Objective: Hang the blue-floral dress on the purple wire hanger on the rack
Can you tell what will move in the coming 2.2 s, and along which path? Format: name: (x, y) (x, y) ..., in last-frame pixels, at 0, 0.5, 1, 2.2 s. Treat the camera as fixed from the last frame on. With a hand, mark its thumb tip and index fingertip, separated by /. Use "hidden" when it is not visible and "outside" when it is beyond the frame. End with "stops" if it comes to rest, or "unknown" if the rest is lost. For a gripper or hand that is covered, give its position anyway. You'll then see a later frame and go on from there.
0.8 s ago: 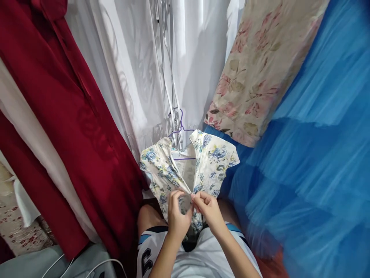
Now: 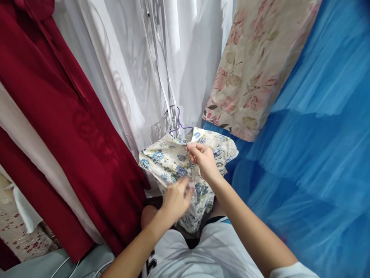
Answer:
white dress with blue floral print: (186, 174) (187, 172) (199, 179) (223, 213)
left hand: (189, 187)/(193, 180) (152, 131)/(155, 133) (170, 173)/(170, 175) (203, 210)/(197, 216)
right hand: (188, 143)/(187, 150) (186, 153)/(192, 160) (212, 170)/(215, 179) (232, 196)/(222, 191)

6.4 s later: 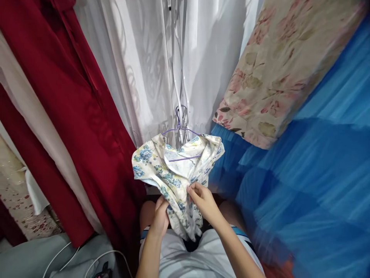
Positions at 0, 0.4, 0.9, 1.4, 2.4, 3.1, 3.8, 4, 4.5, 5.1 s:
white dress with blue floral print: (179, 179) (184, 184) (182, 177) (186, 181) (191, 183) (222, 218) (193, 187) (195, 185) (183, 171) (185, 177)
purple wire hanger: (180, 139) (180, 139) (180, 139) (180, 139) (180, 139) (180, 139) (180, 139) (180, 139) (180, 139) (178, 130)
right hand: (186, 190)/(189, 196) (193, 197)/(196, 208) (184, 161)/(186, 173) (186, 146)/(186, 154) (192, 178)/(196, 187) (220, 197)/(226, 201) (204, 143)/(196, 136) (206, 141)/(198, 135) (204, 142)/(195, 139) (229, 137)/(224, 139)

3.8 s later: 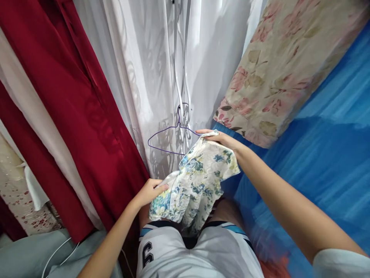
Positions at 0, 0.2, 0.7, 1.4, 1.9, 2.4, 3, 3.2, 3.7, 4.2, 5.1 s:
white dress with blue floral print: (194, 184) (196, 182) (184, 168) (186, 174) (137, 217) (180, 175) (186, 180) (188, 181) (190, 183) (195, 176) (200, 178)
purple wire hanger: (178, 137) (178, 137) (178, 137) (180, 126) (128, 157) (196, 131) (193, 137) stops
left hand: (168, 188)/(165, 193) (160, 191)/(155, 191) (141, 141)/(143, 140) (159, 132)/(156, 133) (146, 128)/(155, 141) (148, 147)/(169, 149) unknown
right hand: (205, 140)/(198, 133) (207, 138)/(200, 133) (205, 139)/(197, 136) (230, 135)/(225, 136) (187, 191)/(177, 157) (219, 159)/(226, 141) (223, 173)/(223, 167) (192, 188)/(194, 195) (199, 190)/(199, 201) (198, 164)/(198, 171) (199, 147)/(199, 157)

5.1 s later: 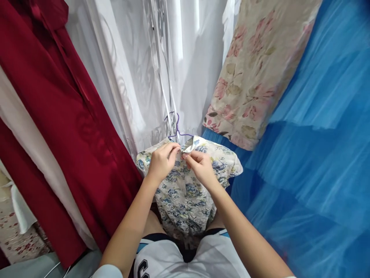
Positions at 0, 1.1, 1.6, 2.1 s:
white dress with blue floral print: (186, 184) (190, 184) (201, 188) (211, 215)
left hand: (178, 150)/(182, 149) (158, 183)/(160, 183) (190, 194)/(192, 180) unknown
right hand: (184, 154)/(185, 164) (208, 192)/(208, 195) (202, 186)/(197, 182) (216, 193)/(214, 195)

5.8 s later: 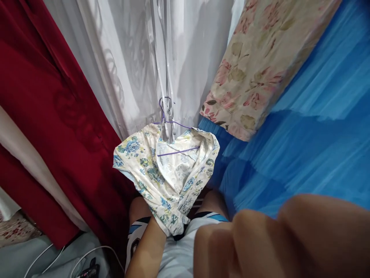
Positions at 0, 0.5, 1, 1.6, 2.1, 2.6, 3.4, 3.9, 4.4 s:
white dress with blue floral print: hidden hidden (164, 172) (166, 161) (171, 165) (170, 167) (169, 171) (165, 164) (175, 159)

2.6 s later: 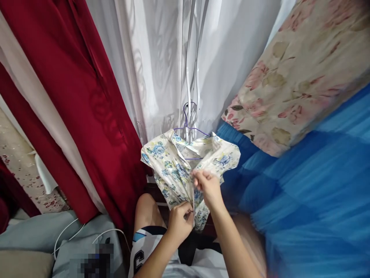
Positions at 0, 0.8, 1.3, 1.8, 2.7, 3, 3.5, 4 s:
white dress with blue floral print: (188, 174) (188, 179) (185, 172) (194, 167) (203, 211) (217, 211) (197, 174) (186, 169)
left hand: (191, 216)/(193, 219) (187, 176)/(186, 173) (160, 131)/(163, 132) unknown
right hand: (193, 171)/(194, 181) (193, 147)/(192, 153) (186, 164)/(190, 171) (189, 179)/(195, 188) (201, 207)/(196, 212) (234, 183)/(234, 189) (216, 138)/(212, 142) (211, 143)/(207, 141)

